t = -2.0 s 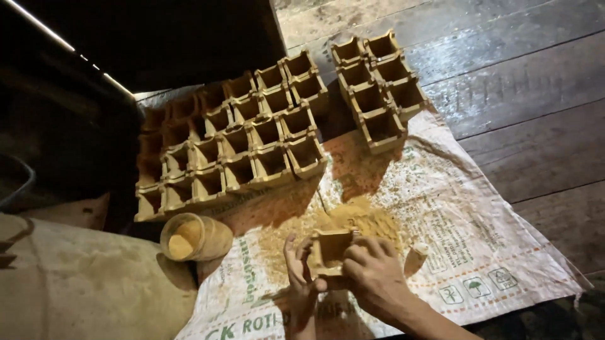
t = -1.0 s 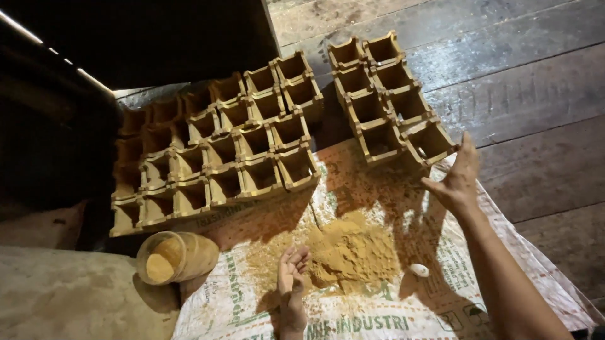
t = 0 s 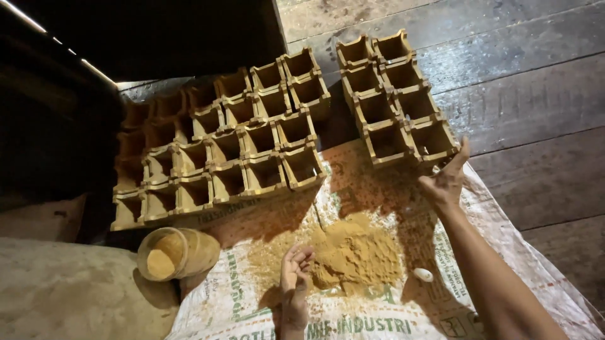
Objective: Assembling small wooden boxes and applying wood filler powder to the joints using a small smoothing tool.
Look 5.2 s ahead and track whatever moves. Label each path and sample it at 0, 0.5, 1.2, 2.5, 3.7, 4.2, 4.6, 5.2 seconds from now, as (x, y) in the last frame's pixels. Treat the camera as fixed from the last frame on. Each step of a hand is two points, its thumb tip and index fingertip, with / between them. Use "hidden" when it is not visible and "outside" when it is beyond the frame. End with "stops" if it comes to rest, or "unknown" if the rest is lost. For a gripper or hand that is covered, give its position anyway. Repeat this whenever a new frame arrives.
small wooden box: (303, 167) (303, 167) (303, 167) (303, 167) (303, 167) (303, 167) (309, 168) (294, 275)
small white glue bottle: (423, 275) (423, 275) hidden (402, 290) (453, 247) (451, 246) stops
left hand: (302, 272)/(297, 245) (299, 278)/(298, 247) (295, 259)/(285, 243) (303, 251)/(290, 238) (307, 257)/(296, 242) (309, 255)/(293, 239) (304, 253)/(289, 238) (306, 286)/(291, 287)
right hand: (422, 171)/(465, 138) (428, 185)/(483, 157) (371, 256)/(369, 233) (418, 289)/(406, 276) (455, 259)/(460, 232) (350, 199)/(344, 183) (323, 178)/(321, 177) (324, 261)/(307, 244)

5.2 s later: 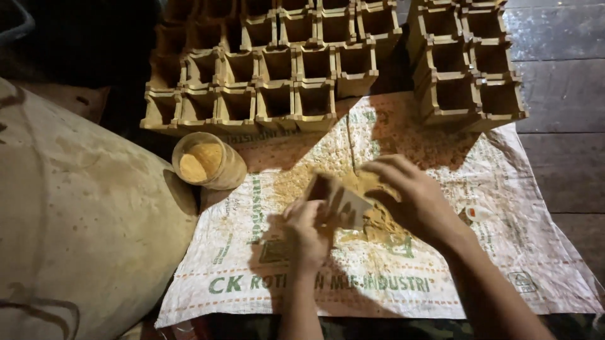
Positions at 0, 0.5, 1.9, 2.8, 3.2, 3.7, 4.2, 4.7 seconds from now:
small wooden box: (338, 201) (345, 201) (403, 233) (398, 235) (395, 233) (395, 234) (395, 234) (332, 220)
left hand: (347, 214)/(330, 214) (337, 213)/(304, 202) (393, 243)/(352, 226) (386, 252)/(372, 239) (387, 254)/(370, 236) (384, 255)/(364, 234) (390, 250)/(375, 233) (324, 237)/(309, 230)
right hand: (371, 194)/(360, 173) (378, 210)/(380, 208) (424, 233)/(423, 221) (421, 237)/(425, 223) (419, 231)/(423, 224) (414, 238)/(421, 224) (420, 213)/(422, 208) (396, 231)/(395, 223)

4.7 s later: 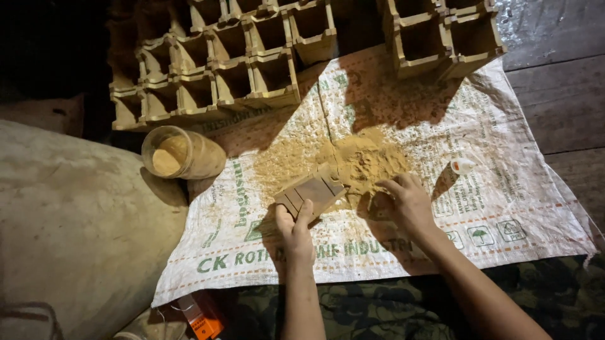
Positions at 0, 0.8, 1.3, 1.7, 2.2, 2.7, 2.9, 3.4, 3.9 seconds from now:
small wooden box: (311, 194) (277, 276) outside outside outside (313, 248) (308, 204) (300, 186) (299, 182)
left hand: (307, 212)/(294, 206) (276, 295)/(254, 271) outside outside outside (312, 269)/(289, 253) (302, 209)/(286, 201) (277, 187)/(283, 193) (280, 190)/(280, 193)
right hand: (380, 196)/(379, 188) (388, 280)/(376, 261) (364, 283)/(370, 260) (381, 278)/(382, 269) (350, 248)/(356, 247) (395, 290)/(394, 276) (404, 278)/(402, 267) (388, 215)/(385, 204) (383, 239)/(379, 216)

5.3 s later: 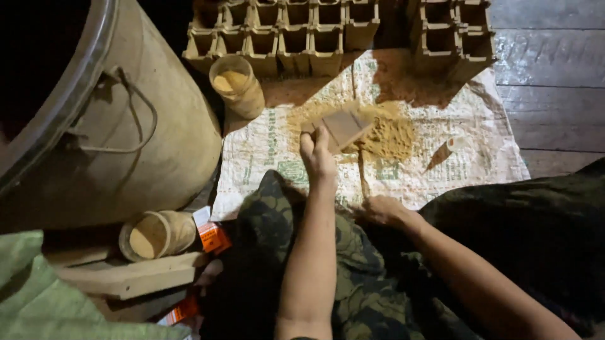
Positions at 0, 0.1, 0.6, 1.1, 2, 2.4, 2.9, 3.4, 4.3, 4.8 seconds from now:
small wooden box: (337, 127) (344, 122) (356, 122) (331, 119) (323, 144) (305, 142) (312, 136) (312, 140) (323, 145) (349, 158)
left hand: (324, 128)/(324, 138) (335, 120)/(337, 130) (346, 120)/(344, 134) (317, 123)/(316, 137) (314, 138)/(311, 143) (292, 141)/(293, 145) (300, 138)/(300, 147) (297, 140)/(299, 150) (309, 145)/(310, 156) (331, 165)/(329, 164)
right hand: (354, 217)/(363, 213) (362, 221)/(362, 218) (361, 206)/(372, 202) (358, 210)/(358, 186) (373, 224)/(382, 214) (393, 221)/(403, 230) (409, 184)/(413, 168) (377, 213)/(397, 223) (383, 166)/(387, 156) (384, 142)/(386, 138)

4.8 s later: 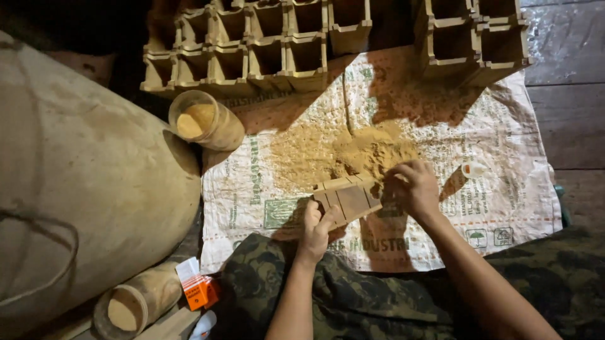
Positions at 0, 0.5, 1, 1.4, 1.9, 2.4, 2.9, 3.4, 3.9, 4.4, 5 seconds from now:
left hand: (326, 211)/(324, 206) (348, 209)/(345, 194) (348, 211)/(346, 196) (347, 210)/(344, 201) (351, 218)/(342, 205) (344, 218)/(338, 200) (347, 227)/(337, 207) (347, 226)/(338, 201) (356, 221)/(343, 192) (345, 226)/(334, 201) (356, 224)/(346, 199)
right hand: (387, 180)/(389, 175) (369, 194)/(373, 186) (373, 193)/(374, 179) (367, 186)/(370, 172) (392, 175)/(395, 176) (364, 190)/(366, 178) (389, 174)/(392, 172) (358, 194)/(360, 190) (369, 185)/(370, 177) (377, 185)/(376, 174) (389, 166)/(391, 163)

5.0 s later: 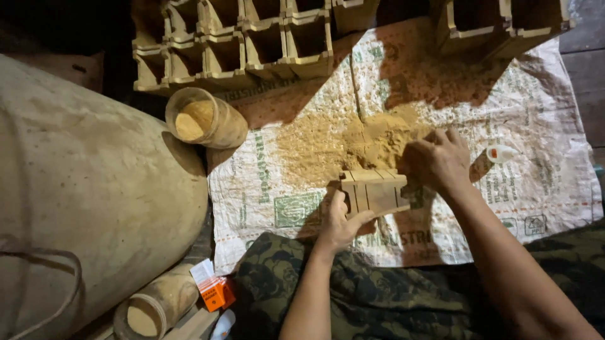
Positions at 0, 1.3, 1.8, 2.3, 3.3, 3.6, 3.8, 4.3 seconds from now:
right hand: (405, 153)/(408, 149) (390, 165)/(395, 152) (410, 164)/(413, 162) (371, 181)/(372, 172) (366, 186)/(368, 182) (405, 148)/(405, 143) (401, 150)/(407, 149) (368, 183)/(368, 172)

